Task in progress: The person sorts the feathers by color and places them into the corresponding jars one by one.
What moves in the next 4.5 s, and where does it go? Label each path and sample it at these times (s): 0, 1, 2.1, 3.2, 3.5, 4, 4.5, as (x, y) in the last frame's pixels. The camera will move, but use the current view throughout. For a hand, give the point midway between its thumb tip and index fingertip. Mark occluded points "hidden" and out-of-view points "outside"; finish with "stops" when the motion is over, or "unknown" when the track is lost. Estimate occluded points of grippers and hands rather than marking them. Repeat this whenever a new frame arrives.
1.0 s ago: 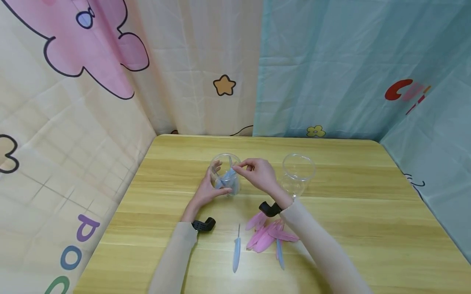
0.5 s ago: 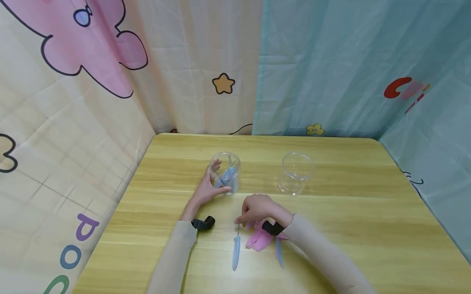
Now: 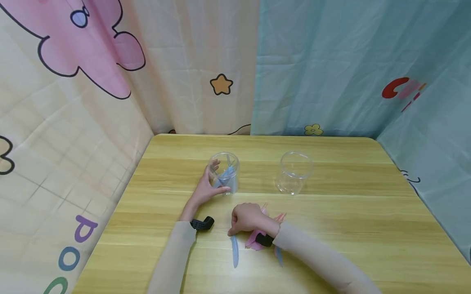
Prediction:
light blue feather: (235, 250) (233, 193) hidden hidden hidden hidden hidden
light blue feather: (279, 254) (279, 254) (279, 254) (291, 254) (297, 243) (292, 244) (292, 244)
pink feather: hidden hidden hidden hidden (274, 224) (265, 206) (242, 161)
right hand: (231, 233) (226, 178) (256, 163) (280, 231) (279, 228) (270, 186) (246, 151)

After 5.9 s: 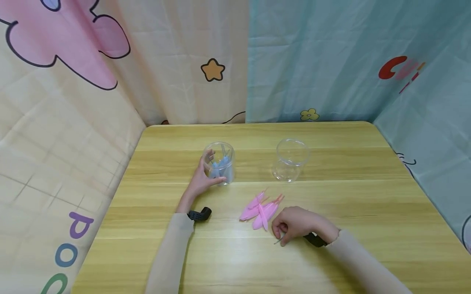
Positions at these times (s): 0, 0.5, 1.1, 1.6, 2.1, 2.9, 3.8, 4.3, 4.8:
light blue feather: hidden hidden (238, 152) (223, 157) hidden hidden hidden hidden hidden
left hand: (216, 164) (216, 164) (216, 165) (216, 165) (216, 165) (216, 165) (216, 164) (255, 203) (256, 205)
right hand: (281, 244) (272, 232) (238, 141) (228, 142) (282, 135) (295, 160) (292, 162) stops

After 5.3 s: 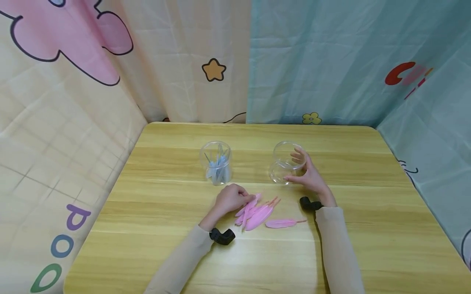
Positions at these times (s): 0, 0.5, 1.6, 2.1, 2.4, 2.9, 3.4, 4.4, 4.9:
pink feather: (246, 216) (248, 204) (282, 176) (282, 176) (282, 176) (282, 176) (282, 176) hidden hidden
pink feather: hidden hidden hidden hidden hidden (252, 199) (280, 154) (283, 173) (283, 173)
left hand: (250, 201) (256, 185) (268, 163) (262, 195) (263, 196) (268, 186) (285, 141) (266, 172) (253, 200)

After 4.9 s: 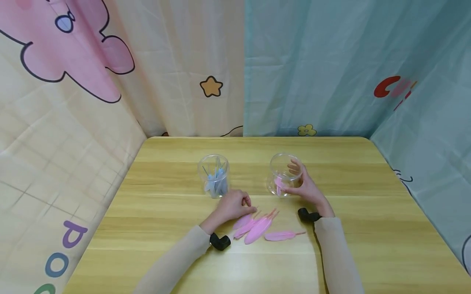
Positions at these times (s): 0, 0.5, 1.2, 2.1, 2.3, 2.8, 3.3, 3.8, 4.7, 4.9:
pink feather: (243, 221) (244, 217) (245, 210) (283, 163) hidden hidden hidden hidden hidden hidden
left hand: (251, 210) (250, 210) (255, 198) (279, 149) (273, 154) (264, 195) (257, 215) (257, 216) (254, 215) (254, 211)

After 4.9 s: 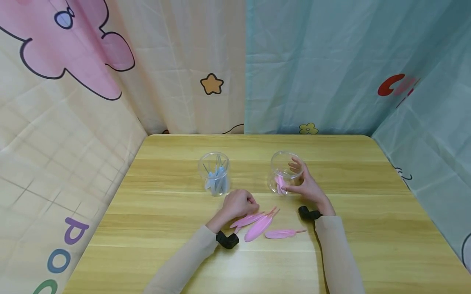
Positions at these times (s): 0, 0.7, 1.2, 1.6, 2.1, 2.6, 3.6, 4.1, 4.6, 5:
pink feather: (241, 225) (277, 167) hidden hidden hidden hidden hidden hidden hidden hidden
pink feather: (246, 220) (246, 220) (246, 220) (246, 220) (246, 220) (243, 219) (247, 218) (252, 205) (280, 154) hidden
left hand: (255, 209) (273, 145) (278, 148) (269, 181) (259, 215) (258, 213) (255, 212) (260, 184) (268, 137) (272, 153)

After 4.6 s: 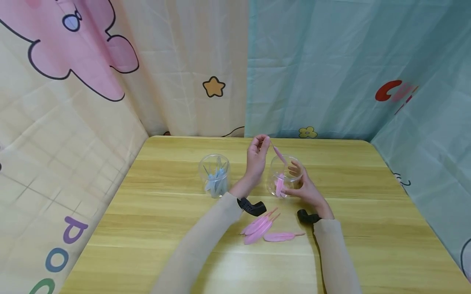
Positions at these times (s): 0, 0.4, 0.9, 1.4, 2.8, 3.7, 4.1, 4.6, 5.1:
pink feather: (254, 227) (254, 227) (254, 227) (254, 228) (272, 168) hidden hidden hidden hidden
left hand: (268, 139) (272, 155) (273, 205) (273, 217) (271, 153) (266, 158) (271, 197) (272, 220) (273, 218)

